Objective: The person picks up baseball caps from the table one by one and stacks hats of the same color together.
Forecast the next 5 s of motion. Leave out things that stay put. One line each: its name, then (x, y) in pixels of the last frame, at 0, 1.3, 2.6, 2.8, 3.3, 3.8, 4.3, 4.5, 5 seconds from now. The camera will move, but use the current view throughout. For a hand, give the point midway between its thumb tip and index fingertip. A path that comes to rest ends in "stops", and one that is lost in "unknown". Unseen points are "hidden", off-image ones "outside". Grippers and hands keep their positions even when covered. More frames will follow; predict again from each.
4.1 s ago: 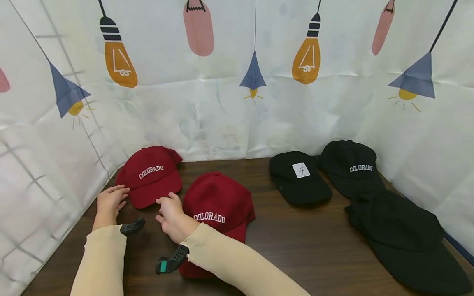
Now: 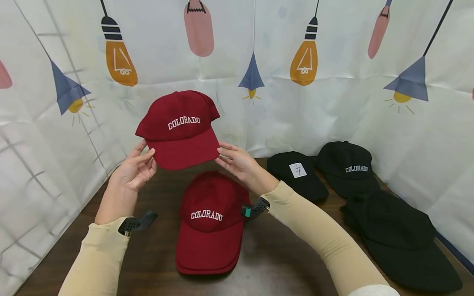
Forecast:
red COLORADO cap: (180, 129) (204, 144) (217, 169) (218, 171) (217, 176) (217, 180) (215, 188) (215, 192) (214, 199)
left hand: (140, 144) (163, 151) (177, 174) (178, 176) (176, 179) (175, 182) (174, 189) (175, 194) (174, 198)
right hand: (210, 145) (229, 156) (239, 185) (239, 187) (237, 195) (236, 201) (235, 208) (235, 212) (233, 215)

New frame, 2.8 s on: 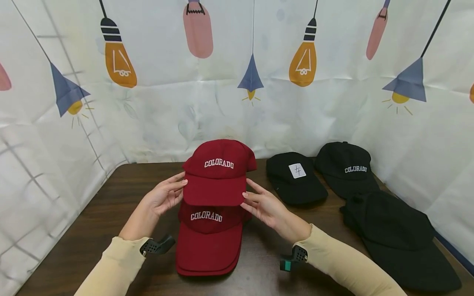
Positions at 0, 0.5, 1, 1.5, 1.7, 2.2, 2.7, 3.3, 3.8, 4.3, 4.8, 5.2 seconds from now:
red COLORADO cap: (218, 172) (217, 177) (217, 181) (215, 189) (215, 193) (214, 200) (212, 204) (210, 211) stops
left hand: (177, 177) (176, 180) (175, 183) (174, 190) (174, 195) (174, 199) (172, 207) (169, 215) (170, 222) (170, 226) stops
right hand: (238, 188) (236, 196) (236, 202) (235, 209) (235, 213) (233, 216) (234, 209) (233, 217) (232, 220) (231, 217) stops

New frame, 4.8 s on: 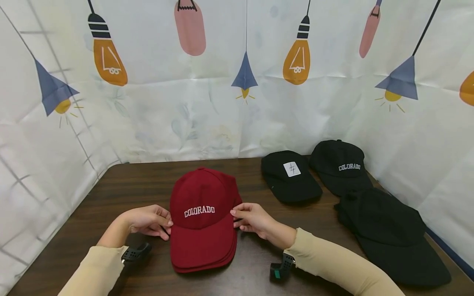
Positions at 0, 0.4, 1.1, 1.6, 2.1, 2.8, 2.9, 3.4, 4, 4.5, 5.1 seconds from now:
left hand: (163, 229) (163, 228) (158, 220) (168, 190) (232, 164) (267, 172) (266, 174) (257, 178) (259, 178) (258, 179) (263, 181)
right hand: (222, 215) (224, 214) (234, 217) (254, 214) (281, 179) (301, 161) (301, 161) (306, 170) (307, 172) (305, 171) (311, 167)

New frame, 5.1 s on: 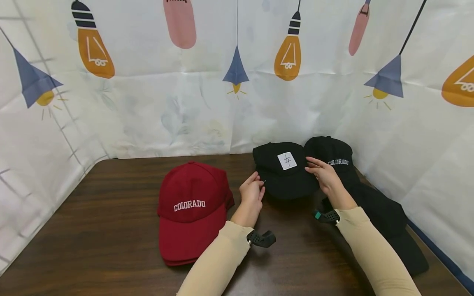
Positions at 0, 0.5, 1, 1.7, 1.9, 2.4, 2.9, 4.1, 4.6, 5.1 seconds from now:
black cap with white number 4 label: (285, 170) (287, 176) (287, 182) (282, 197) (281, 200) (278, 209) (278, 213) stops
left hand: (253, 177) (252, 182) (250, 187) (245, 201) (244, 204) (241, 213) (240, 218) (238, 224) (238, 222) (250, 211)
right hand: (301, 163) (306, 169) (307, 175) (301, 189) (301, 193) (298, 202) (298, 207) (298, 210) (299, 209) (312, 202)

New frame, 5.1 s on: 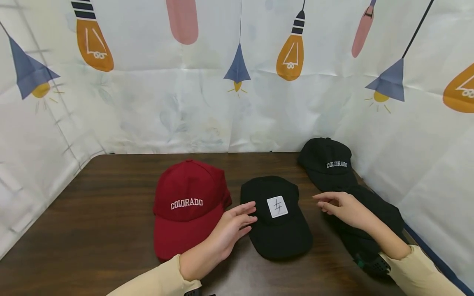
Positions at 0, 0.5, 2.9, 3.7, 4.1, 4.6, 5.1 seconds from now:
plain black cap: (376, 218) (376, 218) (376, 218) (372, 219) (369, 209) (364, 203) (347, 188)
left hand: (248, 211) (273, 196) (336, 229) (327, 216) (325, 208) (319, 201) (303, 188)
right hand: (311, 203) (341, 191) unknown

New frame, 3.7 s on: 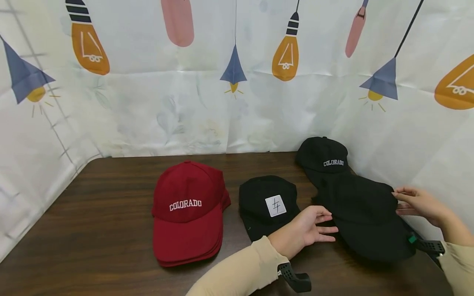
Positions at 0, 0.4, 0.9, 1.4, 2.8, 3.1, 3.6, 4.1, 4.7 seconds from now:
plain black cap: (366, 215) (363, 206) (355, 198) (339, 184) (297, 177) (289, 176) (279, 177) (276, 178) (273, 183)
left hand: (324, 214) (322, 206) (315, 199) (300, 187) (258, 181) (250, 180) (242, 182) (239, 184) (238, 191)

